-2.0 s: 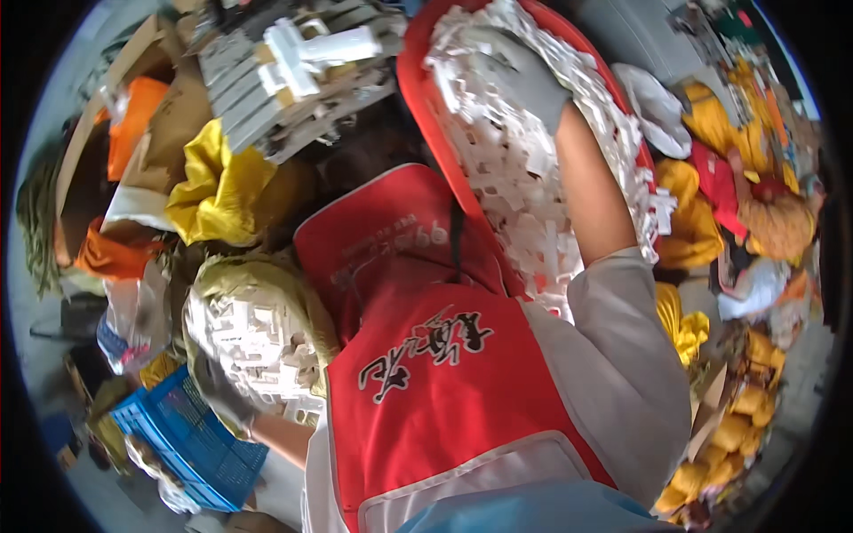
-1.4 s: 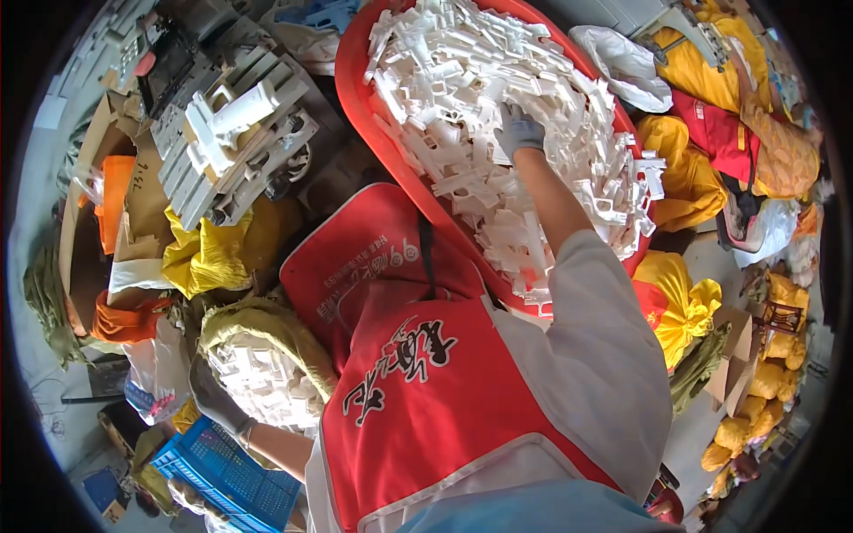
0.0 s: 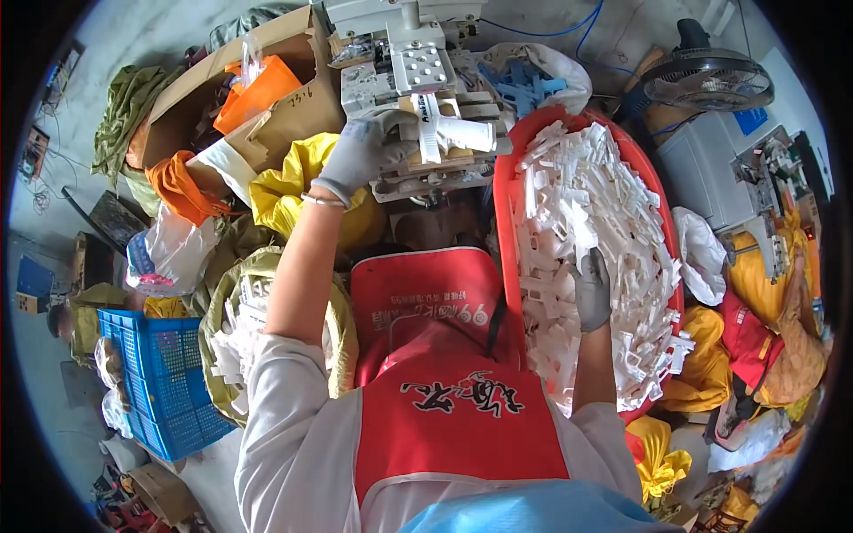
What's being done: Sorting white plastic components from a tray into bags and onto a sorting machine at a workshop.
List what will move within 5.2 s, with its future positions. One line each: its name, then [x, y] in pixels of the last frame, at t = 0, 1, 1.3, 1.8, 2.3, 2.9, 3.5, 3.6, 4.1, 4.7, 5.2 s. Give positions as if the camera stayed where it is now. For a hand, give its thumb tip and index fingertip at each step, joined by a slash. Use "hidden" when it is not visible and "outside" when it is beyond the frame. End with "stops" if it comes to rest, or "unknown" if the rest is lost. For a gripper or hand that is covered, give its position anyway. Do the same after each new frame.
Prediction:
white plastic toy gun shell: [581, 232] [448, 128] [448, 128] [448, 128] [448, 128] [448, 132] [333, 168] [300, 207] hidden hidden hidden
white plastic toy gun shell: hidden hidden hidden hidden hidden [569, 236] [452, 114] [437, 123] [443, 127] stops
left hand: [408, 148]/[408, 122] [215, 324]/[211, 314] [236, 294]/[236, 281] [265, 281]/[267, 271] [318, 224]/[321, 212] [417, 145]/[413, 122] [316, 206]/[302, 190] [289, 244]/[274, 229] [208, 336]/[201, 327] [498, 205]/[504, 192] [518, 224]/[523, 215]
right hand: [586, 255]/[583, 242] [591, 248]/[591, 238] [583, 287]/[590, 280] [559, 285]/[588, 270] [553, 294]/[557, 276] [570, 263]/[577, 239] [478, 141]/[474, 112] [469, 147]/[452, 120] [527, 254]/[531, 238] [545, 282]/[562, 268] [523, 286]/[534, 275]

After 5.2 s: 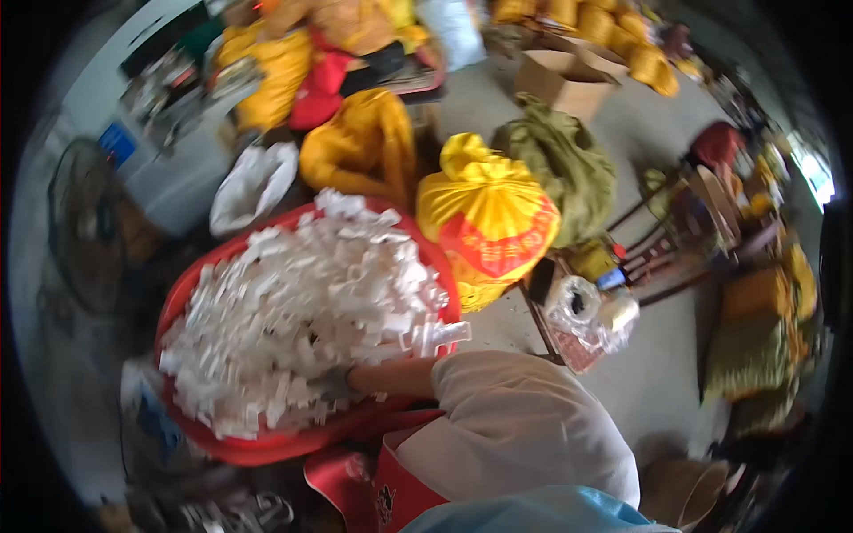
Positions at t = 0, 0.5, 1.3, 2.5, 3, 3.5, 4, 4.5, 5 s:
white plastic toy gun shell: [218, 528] [218, 528] outside hidden hidden hidden hidden hidden hidden
white plastic toy gun shell: hidden [280, 404] [201, 532] outside outside outside outside outside outside
white plastic toy gun shell: hidden hidden hidden hidden hidden hidden [249, 361] [175, 455] [218, 510]
left hand: [265, 445]/[257, 435] outside outside outside outside outside outside outside outside
right hand: [325, 403]/[314, 387] [303, 396]/[286, 392] [210, 502]/[188, 507] [318, 368]/[305, 371] [328, 364]/[308, 345] [319, 354]/[296, 333] [262, 387]/[244, 376] [194, 488]/[174, 484] [209, 514]/[192, 520]

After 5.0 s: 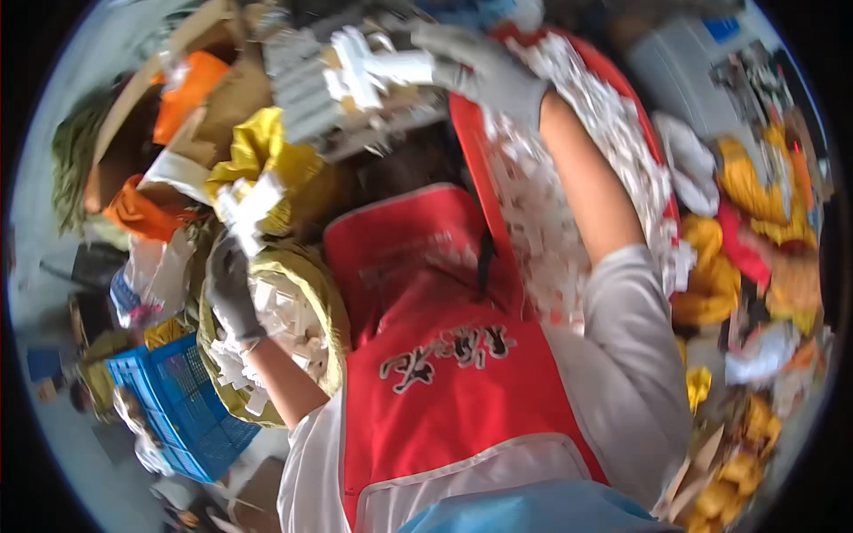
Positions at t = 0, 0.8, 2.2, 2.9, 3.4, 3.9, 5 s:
white plastic toy gun shell: [376, 68] [350, 69] [388, 69] [239, 235] hidden hidden hidden
white plastic toy gun shell: hidden hidden [564, 158] [378, 69] [352, 70] [352, 70] [385, 77]
left hand: [239, 256]/[230, 241] [233, 276]/[232, 265] [345, 94]/[338, 73] [233, 279]/[222, 267] [195, 334]/[189, 326] [235, 267]/[237, 256] [345, 94]/[327, 66]
right hand: [434, 70]/[417, 39] [538, 217]/[539, 207] [571, 187]/[572, 159] [419, 82]/[390, 56] [549, 174]/[563, 164] [525, 197]/[522, 195] [546, 204]/[530, 194]

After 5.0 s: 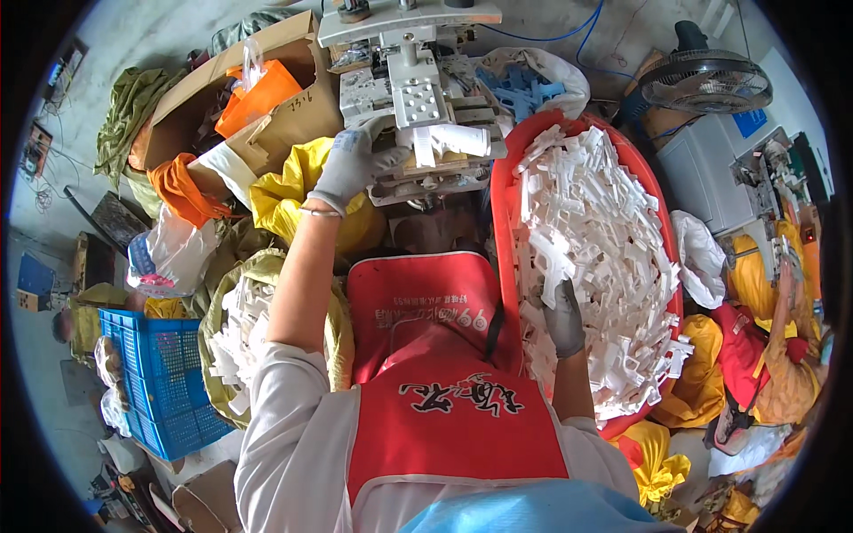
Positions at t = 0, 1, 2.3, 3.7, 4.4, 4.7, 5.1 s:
white plastic toy gun shell: [441, 140] [254, 274] hidden hidden hidden hidden hidden
white plastic toy gun shell: [553, 265] [438, 133] [438, 133] [336, 168] hidden hidden hidden
white plastic toy gun shell: hidden hidden [605, 278] [449, 127] [437, 132] stops
left hand: [408, 148]/[398, 118] [244, 310]/[233, 292] [298, 231]/[300, 218] [312, 197]/[297, 179] [211, 323]/[207, 308] [230, 306]/[230, 294] [248, 278]/[250, 266]
right hand: [559, 284]/[546, 273] [522, 164]/[515, 138] [601, 304]/[610, 288] [489, 152]/[480, 125] [571, 263]/[575, 248] [558, 296]/[564, 285] [568, 293]/[574, 285]

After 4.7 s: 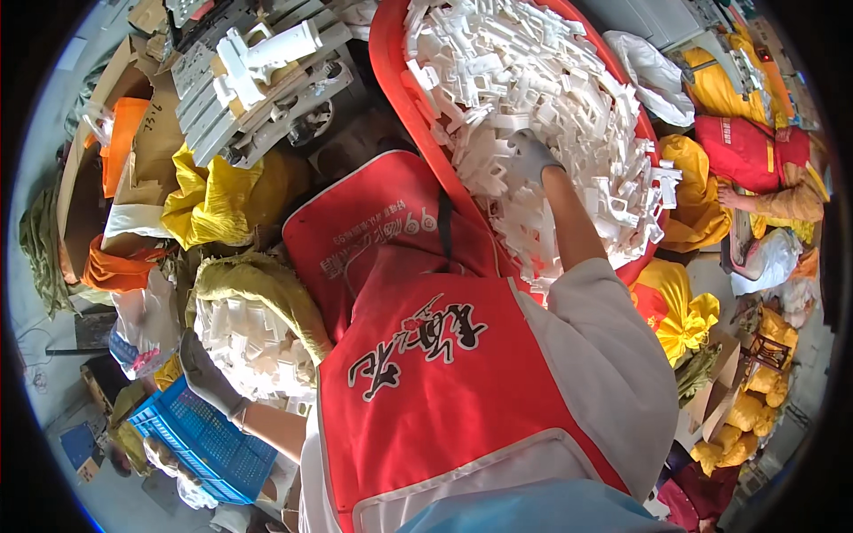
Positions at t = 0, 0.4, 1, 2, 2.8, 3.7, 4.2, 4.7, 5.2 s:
white plastic toy gun shell: [259, 60] [259, 60] [259, 60] [210, 76] hidden hidden hidden hidden hidden
white plastic toy gun shell: hidden hidden [526, 178] [326, 13] [259, 60] [259, 60] [259, 60] [259, 60] [230, 64]
white plastic toy gun shell: hidden hidden hidden hidden hidden hidden hidden [485, 93] [370, 4]
left hand: [194, 346]/[188, 334] [190, 311]/[186, 299] [196, 210]/[192, 196] [200, 118]/[182, 107] [190, 379]/[179, 369] [187, 297]/[185, 284] [239, 230]/[227, 218] [214, 159]/[197, 142] [212, 105]/[196, 92]
right hand: [507, 156]/[509, 142] [515, 149]/[519, 139] [547, 180]/[538, 160] [396, 24]/[383, 8] [490, 102]/[491, 86] [507, 144]/[527, 125] [528, 129]/[544, 113] [498, 127]/[504, 99] [419, 43]/[409, 4]

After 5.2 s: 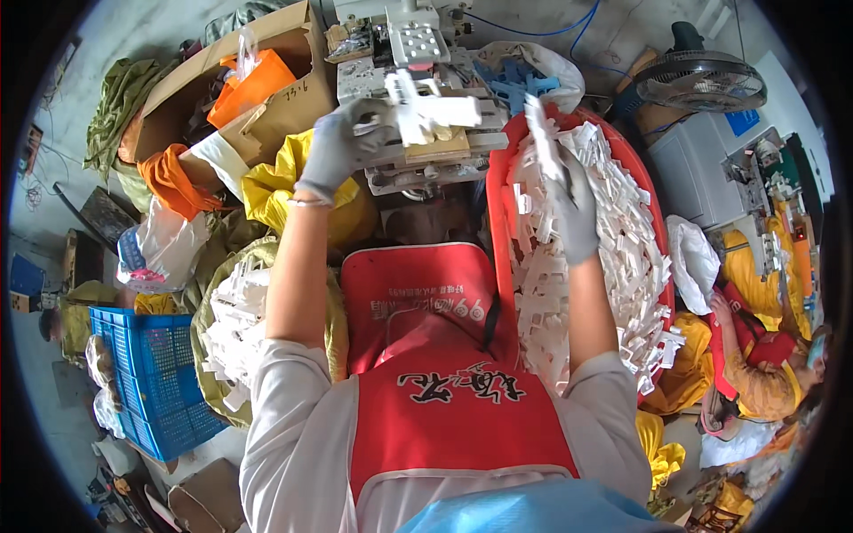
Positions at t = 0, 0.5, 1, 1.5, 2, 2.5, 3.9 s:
white plastic toy gun shell: [426, 111] [304, 202] hidden hidden hidden hidden hidden
white plastic toy gun shell: [542, 139] [442, 122] [449, 128] [449, 128] [449, 128] [449, 128] hidden
white plastic toy gun shell: hidden hidden hidden hidden hidden [560, 291] [447, 126]
left hand: [391, 129]/[384, 109] [282, 240]/[271, 222] [215, 360]/[202, 349] [212, 326]/[207, 317] [276, 236]/[274, 224] [373, 151]/[372, 128] [191, 347]/[187, 338]
right hand: [551, 180]/[558, 148] [482, 139]/[457, 119] [569, 288]/[572, 276] [563, 317]/[567, 295] [549, 335]/[551, 311] [578, 302]/[570, 295] [569, 273]/[572, 259]

